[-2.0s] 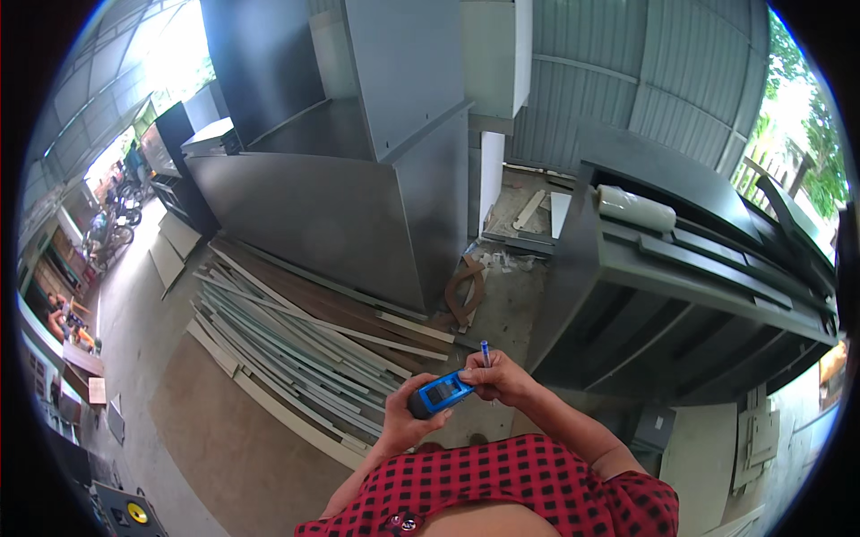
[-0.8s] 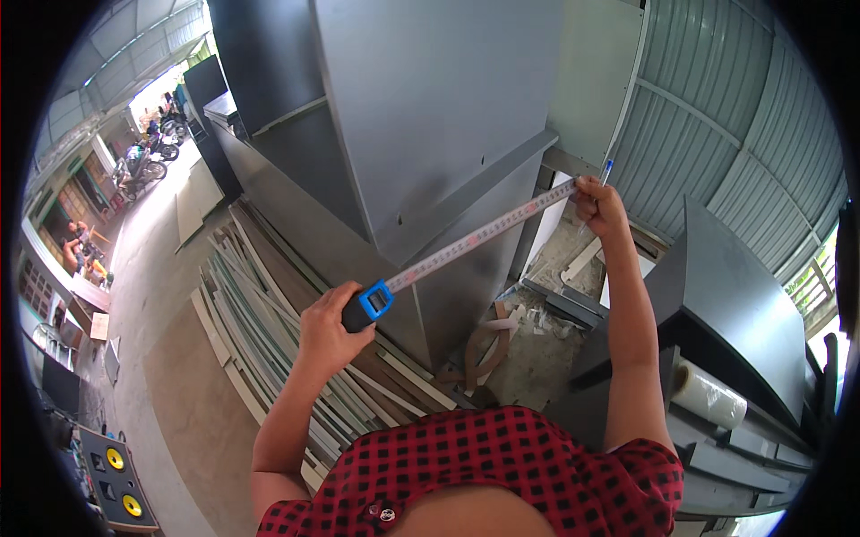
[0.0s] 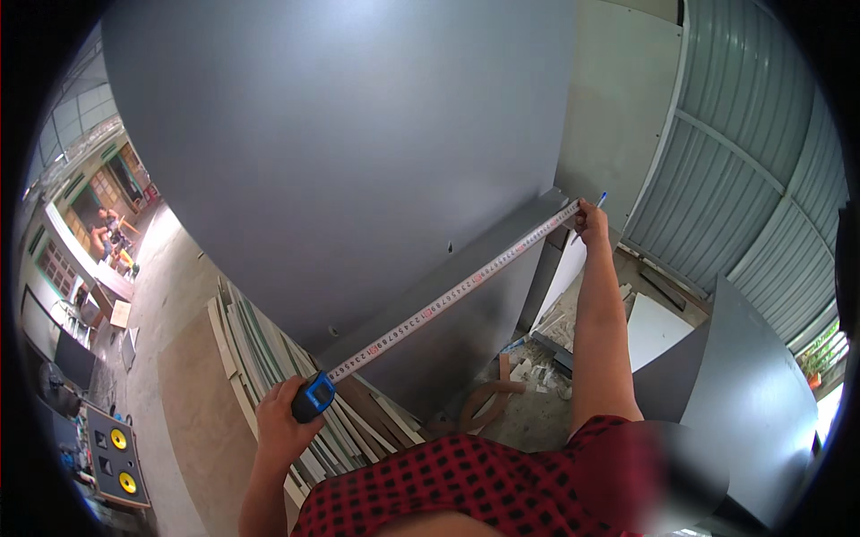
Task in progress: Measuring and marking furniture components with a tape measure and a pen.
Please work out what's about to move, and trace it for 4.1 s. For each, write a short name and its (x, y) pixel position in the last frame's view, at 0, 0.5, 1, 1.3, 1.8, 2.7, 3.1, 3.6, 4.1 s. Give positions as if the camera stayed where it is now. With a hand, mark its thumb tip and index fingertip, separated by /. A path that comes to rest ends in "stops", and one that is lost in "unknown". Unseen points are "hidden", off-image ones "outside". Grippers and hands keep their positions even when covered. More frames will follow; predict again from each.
blue and black tape measure: (313, 397) (312, 404) (328, 407) (316, 406) (312, 400) (307, 394) (321, 393) (307, 385) (314, 384)
blue ballpoint pen: (594, 212) (588, 202) (586, 194) (583, 192) (575, 187) (582, 183) (581, 182) (557, 177) (456, 259)
right hand: (580, 197)/(579, 204) (573, 193)/(574, 199) (570, 188)/(571, 196) (567, 193)/(569, 200) (564, 190)/(568, 200) (576, 190)/(580, 196) (569, 179)/(571, 195) (545, 170)/(545, 186) (468, 219)/(430, 267)

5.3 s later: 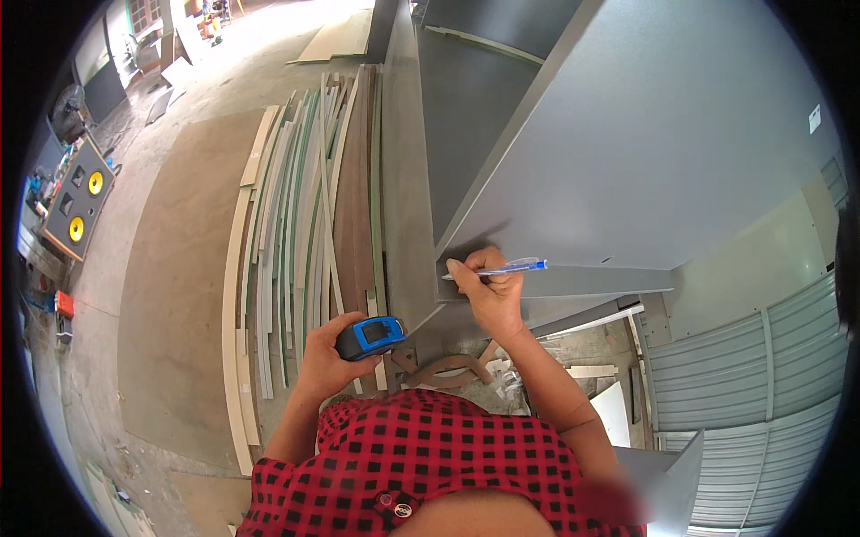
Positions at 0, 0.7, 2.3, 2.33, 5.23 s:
blue and black tape measure: (371, 337) (364, 289) (358, 178) (372, 168) (421, 270)
blue ballpoint pen: (497, 270) (525, 298) hidden hidden hidden
left hand: (376, 359)/(366, 322) (367, 324)/(362, 271) (438, 227)/(406, 136) (446, 219)/(414, 129) (415, 291)/(416, 256)
right hand: (452, 265)/(468, 276) (483, 272)/(469, 278) unknown

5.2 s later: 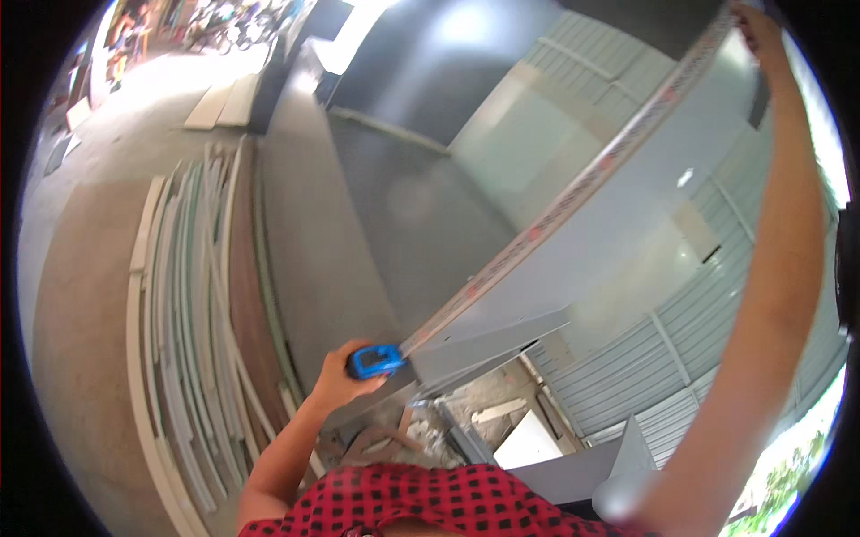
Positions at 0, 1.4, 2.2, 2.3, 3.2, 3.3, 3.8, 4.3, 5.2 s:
blue and black tape measure: (375, 361) (373, 386) (367, 375) (371, 402) (394, 370) (385, 375) (347, 376) (361, 374) (323, 423)
blue ballpoint pen: hidden (629, 171) (647, 208) (645, 224) (750, 123) (773, 75) hidden hidden (356, 399)
left hand: (377, 380)/(365, 350) (383, 392)/(361, 357) (382, 386)/(353, 355) (381, 388)/(351, 356) (417, 391)/(383, 353) (407, 394)/(375, 358) (372, 399)/(340, 361) (380, 396)/(351, 358) (343, 437)/(315, 407)

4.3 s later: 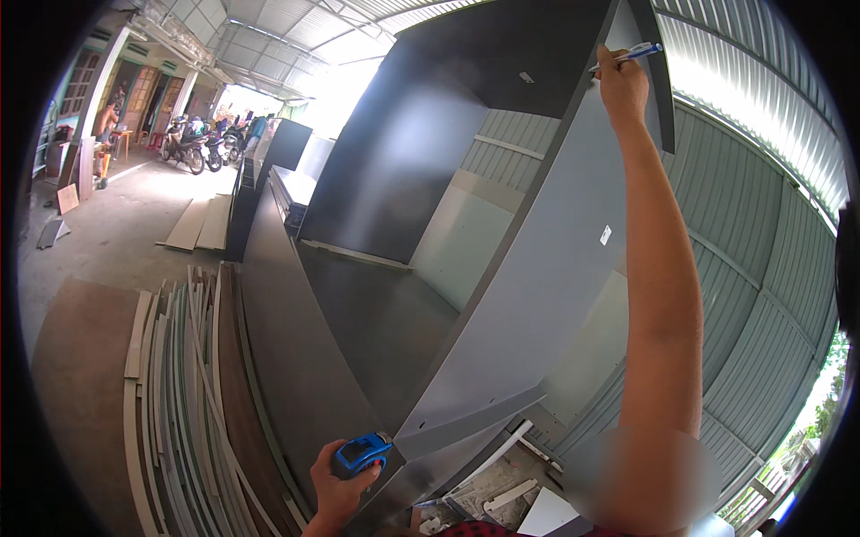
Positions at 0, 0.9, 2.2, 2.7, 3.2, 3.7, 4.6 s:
blue and black tape measure: (361, 454) (333, 494) outside outside outside outside outside
blue ballpoint pen: (628, 56) (359, 474) outside outside outside hidden hidden
left hand: (378, 469)/(352, 444) (351, 504)/(326, 482) outside outside outside outside outside
right hand: (597, 47)/(601, 67) (353, 477)/(348, 464) outside outside outside unknown

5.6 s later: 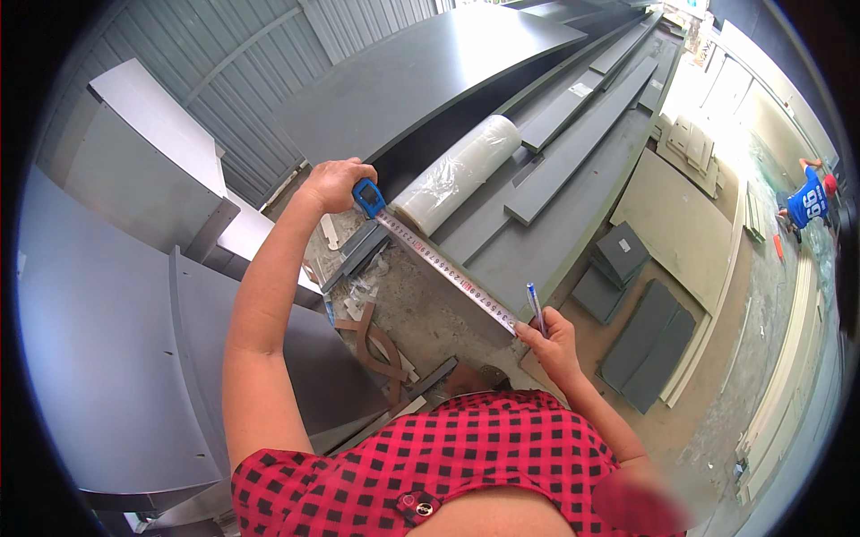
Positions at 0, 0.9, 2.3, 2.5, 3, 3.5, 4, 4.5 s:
blue and black tape measure: (368, 197) (375, 198) (374, 200) (374, 199) (374, 200) (367, 200) (368, 198) (353, 270)
blue ballpoint pen: (536, 310) (471, 147) (405, 154) (402, 162) (401, 165) (530, 270) (516, 345) (525, 341)
left hand: (346, 198)/(370, 183) (356, 196)/(374, 185) (360, 198)/(374, 187) (361, 198)/(375, 186) (361, 200)/(374, 187) (351, 199)/(369, 187) (350, 196)/(369, 185) (340, 277)/(352, 254)
right hand: (518, 326)/(531, 333) (439, 154)/(435, 182) (391, 185)/(398, 186) (395, 191)/(400, 192) (395, 190)/(399, 191) (515, 275)/(506, 256) (513, 345)/(518, 310) (520, 338)/(518, 318)

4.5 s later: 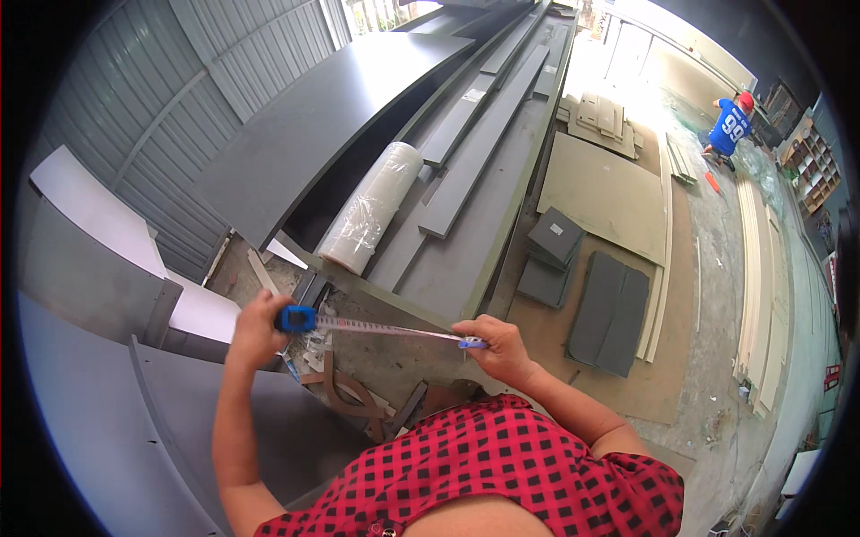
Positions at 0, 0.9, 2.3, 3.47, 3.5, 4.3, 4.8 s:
blue and black tape measure: (296, 320) (425, 407) (535, 317) (550, 219) (550, 217) (496, 304) (450, 397)
blue ballpoint pen: (473, 345) (556, 332) (537, 282) (589, 96) (593, 86) hidden hidden
left hand: (287, 330)/(293, 305) (424, 419)/(416, 391) (542, 329)/(530, 298) (533, 262)/(519, 236) (531, 266)/(515, 241) (507, 333)/(476, 313) (473, 392)/(444, 370)
right hand: (467, 344)/(460, 325) (516, 353)/(522, 355) (536, 294)/(539, 300) (572, 114)/(575, 120) (576, 104)/(579, 109) (543, 95)/(545, 98) (554, 95)/(551, 94)

